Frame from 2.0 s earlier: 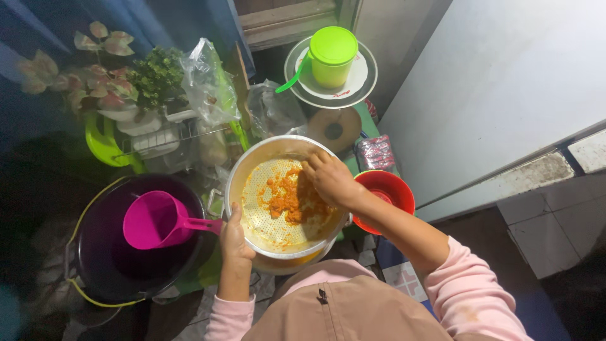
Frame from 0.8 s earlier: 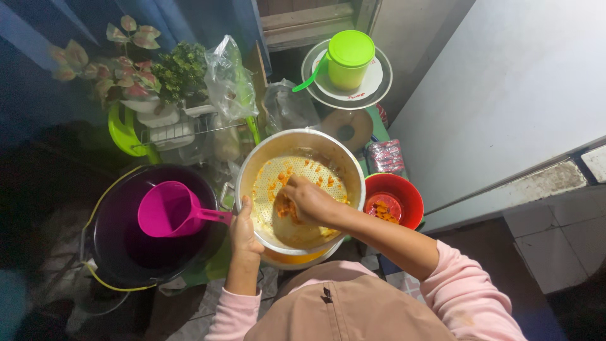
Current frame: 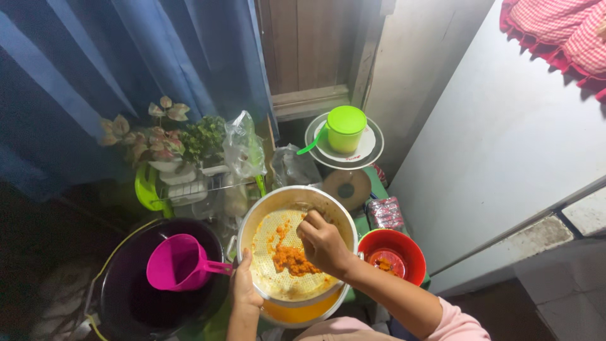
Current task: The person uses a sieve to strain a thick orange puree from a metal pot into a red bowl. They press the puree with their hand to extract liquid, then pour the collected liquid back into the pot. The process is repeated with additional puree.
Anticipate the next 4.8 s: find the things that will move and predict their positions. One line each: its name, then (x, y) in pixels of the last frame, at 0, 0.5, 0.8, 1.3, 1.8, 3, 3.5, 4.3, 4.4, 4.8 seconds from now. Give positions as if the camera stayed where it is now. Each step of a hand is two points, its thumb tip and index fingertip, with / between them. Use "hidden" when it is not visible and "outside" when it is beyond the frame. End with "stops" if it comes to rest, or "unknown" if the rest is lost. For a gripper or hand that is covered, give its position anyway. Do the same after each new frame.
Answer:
clump of orange pulp: (294, 260) (295, 259) (293, 259) (306, 265) (325, 263) (307, 231) (306, 231) stops
right hand: (302, 236)/(301, 236) (308, 245)/(303, 243) (304, 257)/(294, 238) (314, 276)/(302, 265) (330, 273)/(319, 258) (292, 257)/(302, 242) (292, 245)/(303, 236) (291, 233)/(301, 232) (291, 233)/(301, 231) (288, 239)/(302, 233)

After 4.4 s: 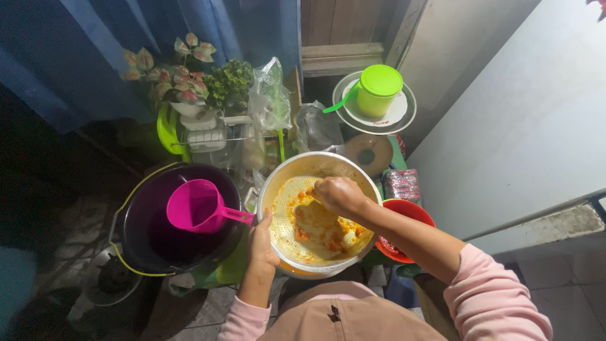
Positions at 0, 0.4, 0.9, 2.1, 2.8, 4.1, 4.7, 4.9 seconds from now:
clump of orange pulp: (323, 192) (321, 194) (371, 179) hidden hidden hidden hidden hidden
small clump of orange pulp: hidden hidden (301, 232) (301, 232) (302, 223) (342, 228) (314, 203) (316, 199)
right hand: (312, 193)/(321, 193) (308, 199)/(322, 195) (375, 188)/(366, 175) (342, 194)/(334, 179) (300, 206)/(294, 193) (344, 239)/(338, 234) (310, 214)/(309, 212) (306, 219)/(313, 204)

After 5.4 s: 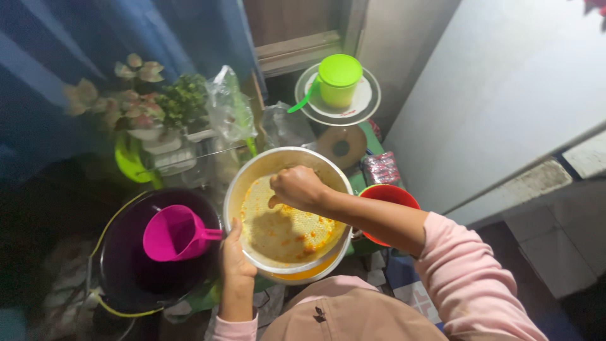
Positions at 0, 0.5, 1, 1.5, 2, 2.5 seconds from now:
small clump of orange pulp: (281, 189) (278, 187) (271, 190) (269, 188) (276, 185) (382, 196)
right hand: (271, 208)/(286, 192) (270, 197)/(283, 188) (267, 193)/(284, 192) (268, 189)/(283, 192) (270, 187)/(290, 186) (378, 188)/(379, 190)

